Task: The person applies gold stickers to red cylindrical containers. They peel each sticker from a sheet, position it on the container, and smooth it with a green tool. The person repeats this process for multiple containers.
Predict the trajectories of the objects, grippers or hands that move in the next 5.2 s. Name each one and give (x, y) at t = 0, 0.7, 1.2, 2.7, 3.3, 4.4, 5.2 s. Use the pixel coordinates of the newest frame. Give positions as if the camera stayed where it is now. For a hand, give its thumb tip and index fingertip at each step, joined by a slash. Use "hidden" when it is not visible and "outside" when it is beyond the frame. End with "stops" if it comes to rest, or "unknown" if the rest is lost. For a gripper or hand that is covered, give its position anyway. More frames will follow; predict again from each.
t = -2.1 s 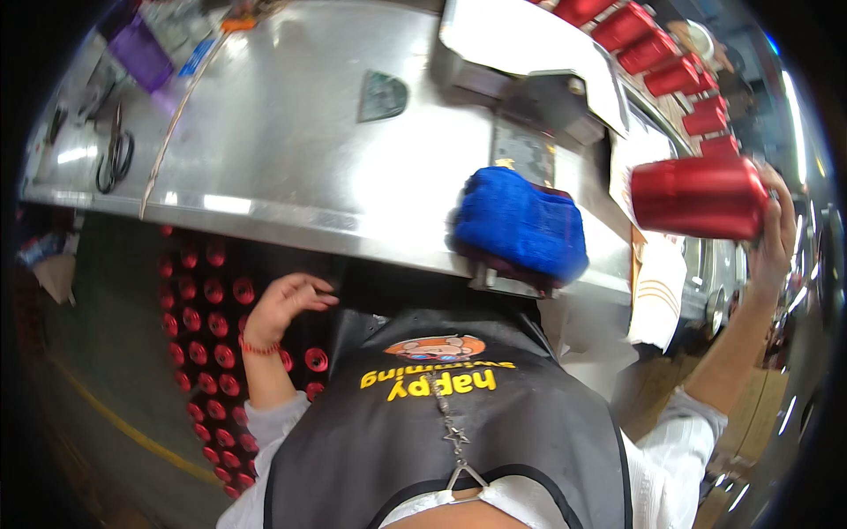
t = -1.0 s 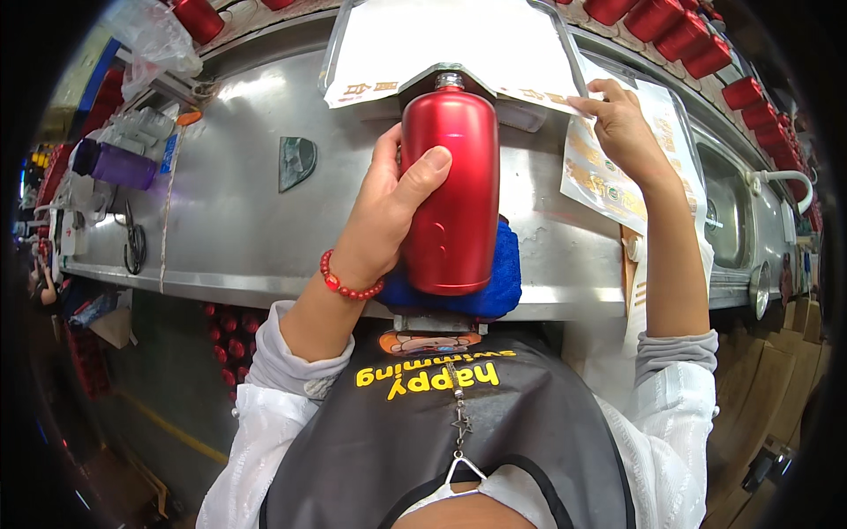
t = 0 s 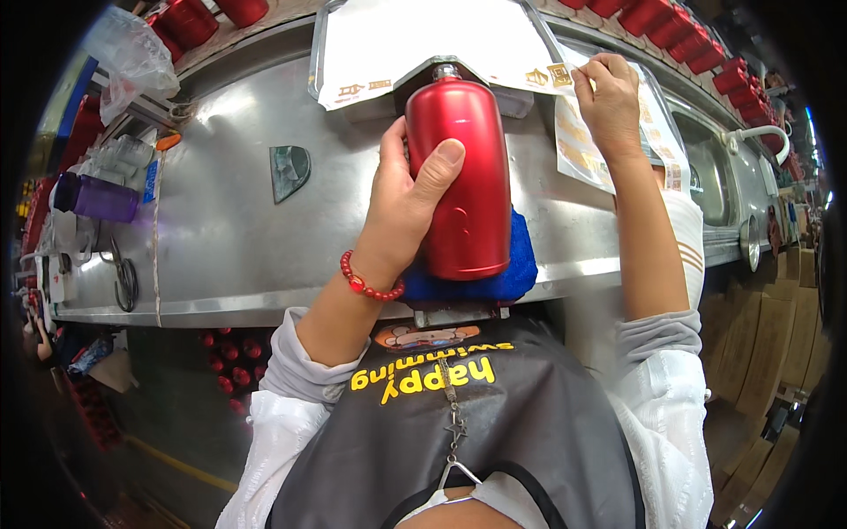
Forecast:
gold Chinese-character sticker: (548, 75) (481, 18) (547, 83) (473, 163) (472, 164) stops
left hand: (455, 144)/(432, 120) (478, 236)/(408, 132) (477, 266)/(415, 160) (466, 173)/(403, 116) (471, 178)/(405, 119) (470, 177)/(405, 120) (439, 110)/(421, 92)
right hand: (574, 68)/(582, 70) (492, 4)/outside (574, 49)/(598, 52) (460, 114)/(477, 99) (458, 116)/(474, 100) (470, 85)/(478, 76) (483, 129)/(483, 90)

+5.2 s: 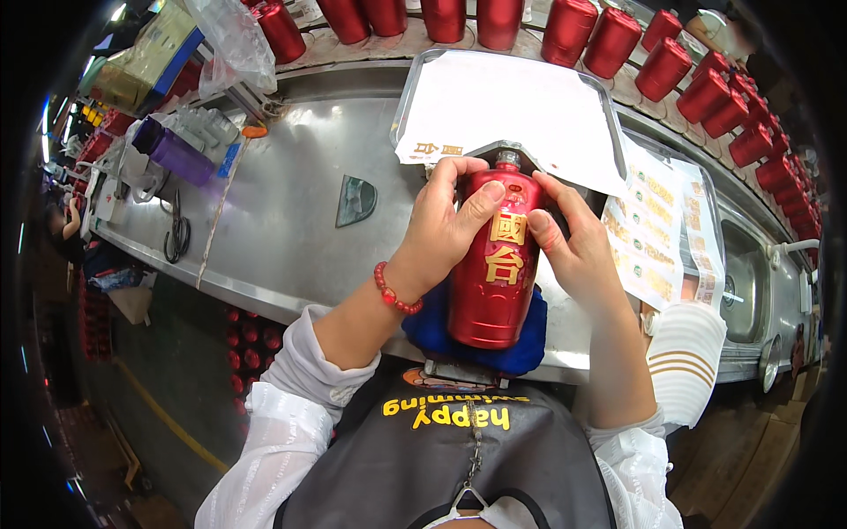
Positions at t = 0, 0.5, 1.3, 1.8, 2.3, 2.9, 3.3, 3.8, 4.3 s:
dark green scraper: hidden (558, 222) (555, 225) hidden hidden (553, 251) hidden hidden hidden
left hand: (493, 190)/(484, 167) (486, 195)/(486, 169) (488, 201)/(483, 166) (499, 216)/(482, 168) (502, 234)/(476, 166) (495, 234)/(471, 167) (515, 271)/(535, 209) (504, 179)/(503, 160) (510, 195)/(502, 155)
right hand: (526, 216)/(537, 177) (523, 222)/(536, 181) (519, 229)/(533, 180) (525, 210)/(531, 176) (527, 185)/(533, 178) (524, 259)/(546, 195) (515, 270)/(546, 195) (513, 273)/(546, 200) (525, 250)/(545, 196)

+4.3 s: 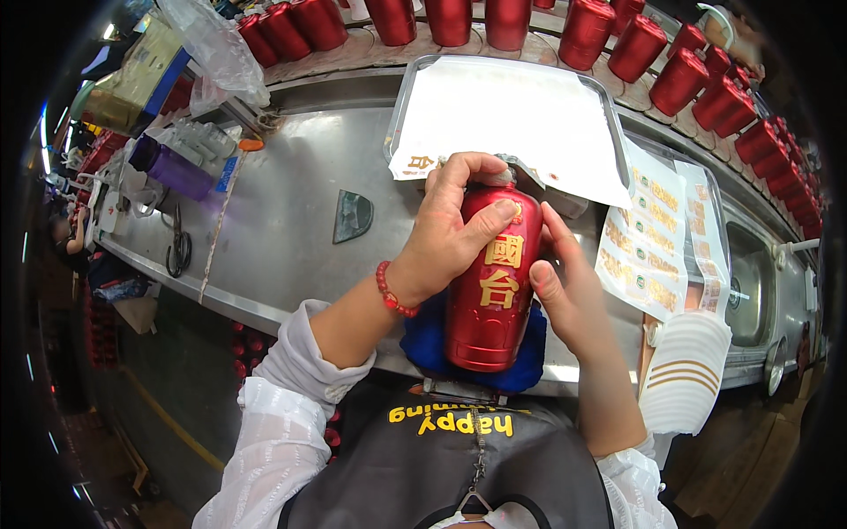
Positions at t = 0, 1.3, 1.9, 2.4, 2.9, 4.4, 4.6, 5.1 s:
red metallic bottle: (492, 275) (493, 274) (494, 272) (484, 291) (487, 284) (495, 273) stops
gold Chinese-character sticker: (502, 266) (503, 268) (504, 276) (503, 270) (502, 265) (510, 250) (507, 258) (510, 259)
dark green scraper: hidden (553, 223) (565, 194) (580, 179) (562, 195) (530, 265) (513, 325) (574, 293)
left hand: (508, 211)/(500, 169) (499, 213)/(494, 168) (507, 304)/(529, 243) (519, 305)/(549, 254) (495, 361)/(469, 276) (488, 353)/(454, 261) (482, 371)/(463, 255) (485, 353)/(511, 282)
right hand: (523, 270)/(545, 210) (521, 217)/(521, 192) (556, 191)/(552, 161) (563, 185)/(564, 175) (531, 213)/(535, 189) (512, 272)/(520, 254) (515, 315)/(506, 297) (561, 293)/(568, 276)

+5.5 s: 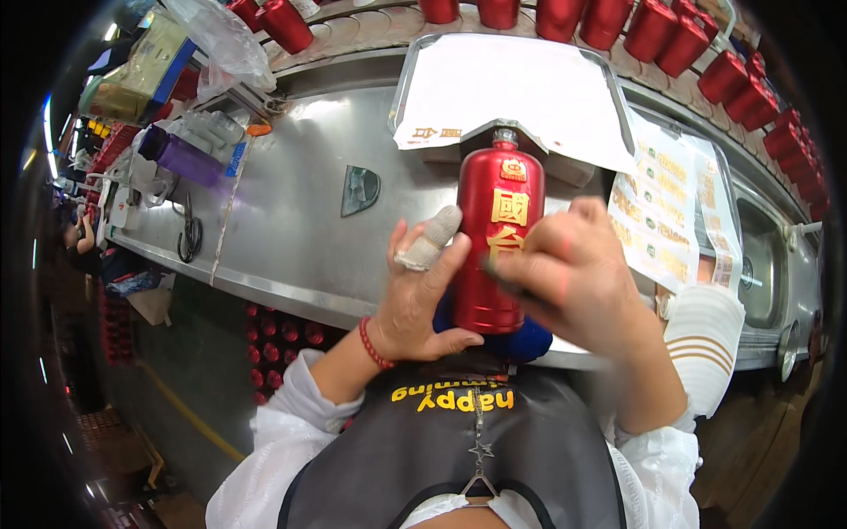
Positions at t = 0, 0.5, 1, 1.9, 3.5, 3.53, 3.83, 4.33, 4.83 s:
gold dragon band sticker with green seal: (659, 157) (659, 157) (659, 157) (662, 137) (550, 314) (541, 321) (497, 290) stops
dark green scraper: (510, 275) (570, 192) (642, 214) hidden (716, 228) (712, 230) hidden hidden hidden
left hand: (488, 335)/(476, 245) (495, 328)/(455, 231) (475, 266)/(499, 188) (479, 274)/(509, 227) (503, 308)/(510, 290) (484, 310)/(481, 305) (460, 272)/(458, 277) (469, 273)/(453, 276) (466, 269)/(455, 273)
right hand: (522, 288)/(513, 268) (539, 239)/(538, 213) (648, 230)/(636, 203) (684, 135)/(689, 132) (638, 299)/(669, 296) (630, 304)/(659, 301) (568, 283)/(580, 293) (567, 284)/(575, 295) (562, 282)/(569, 290)

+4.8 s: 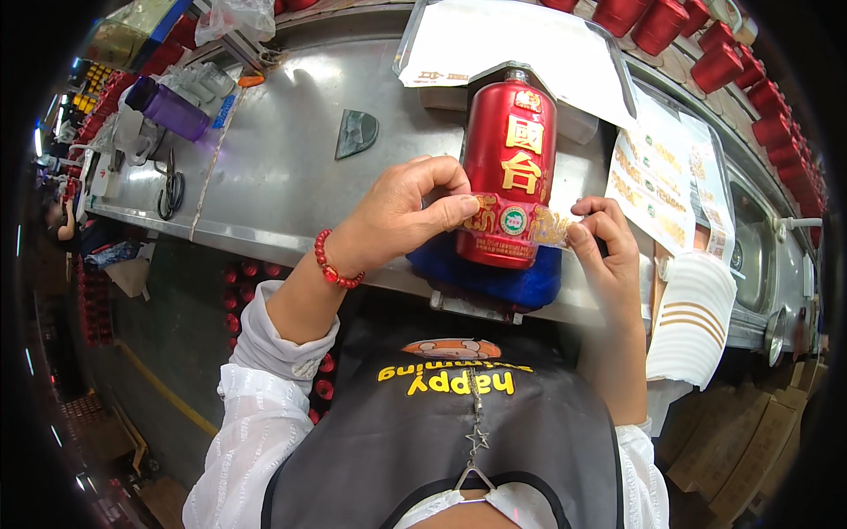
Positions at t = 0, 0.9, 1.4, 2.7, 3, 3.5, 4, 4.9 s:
gold Chinese-character sticker: (523, 149) (524, 148) (523, 150) (522, 147) (529, 152) (528, 154) (504, 147) (479, 143)
gold dragon band sticker with green seal: (513, 222) (511, 221) (510, 220) (513, 221) (508, 208) (513, 220) (501, 215) (491, 214)
dark green scraper: hidden (565, 219) (562, 226) (546, 255) (558, 259) (555, 253) (555, 246) (554, 234)
left hand: (473, 205)/(459, 210) (500, 208)/(460, 139) (497, 236)/(463, 142) (503, 265)/(517, 227) (505, 253)/(542, 237) (502, 262)/(477, 174) (511, 263)/(477, 159) (502, 265)/(456, 163)
right hand: (568, 229)/(574, 240) (529, 217)/(555, 159) (521, 241)/(555, 158) (556, 233)/(553, 218) (567, 231)/(563, 220) (567, 228)/(565, 220) (553, 252)/(548, 202) (567, 206)/(567, 188)

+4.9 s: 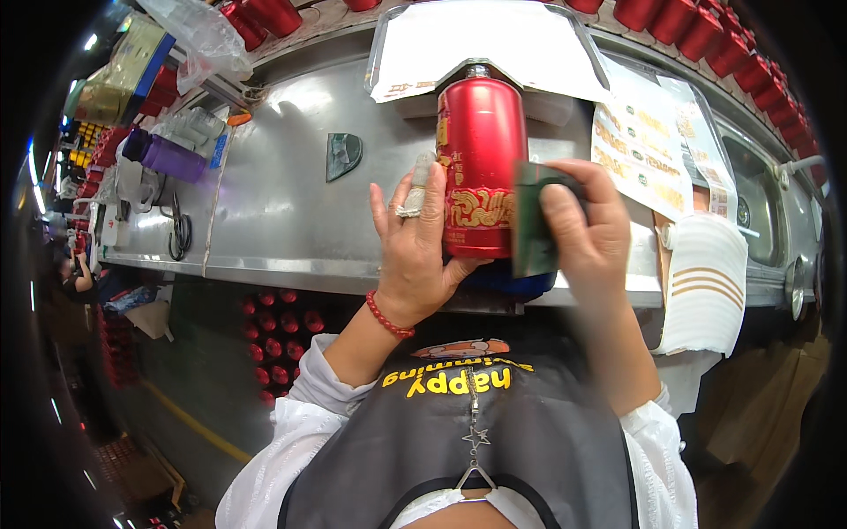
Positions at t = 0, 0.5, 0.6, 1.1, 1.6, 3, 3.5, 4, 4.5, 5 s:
gold Chinese-character sticker: (446, 143) (447, 139) hidden hidden hidden (446, 137) (484, 141) (521, 143) hidden hidden
gold dragon band sticker with green seal: (474, 209) (490, 211) (480, 209) (477, 208) (476, 209) (481, 209) (486, 209) (500, 208) (495, 205) (494, 203)
dark green scraper: (540, 218) (556, 234) (556, 241) (547, 240) (548, 239) (552, 213) (506, 269) (499, 266) (532, 210) (525, 202)
left hand: (497, 258)/(434, 166) (499, 274)/(487, 188) (488, 238)/(452, 150) (498, 198)/(462, 119) (496, 199)/(458, 122) (501, 266)/(439, 157) (498, 258)/(435, 155) (498, 258)/(436, 152) (504, 252)/(437, 150) (505, 256)/(443, 165)
right hand: (547, 188)/(546, 172) (560, 211)/(557, 201) (557, 218)/(555, 204) (545, 217)/(537, 203) (545, 214)/(537, 202) (550, 194)/(553, 179) (506, 261)/(484, 238) (506, 263)/(501, 234) (531, 182)/(533, 160) (519, 177)/(518, 140)

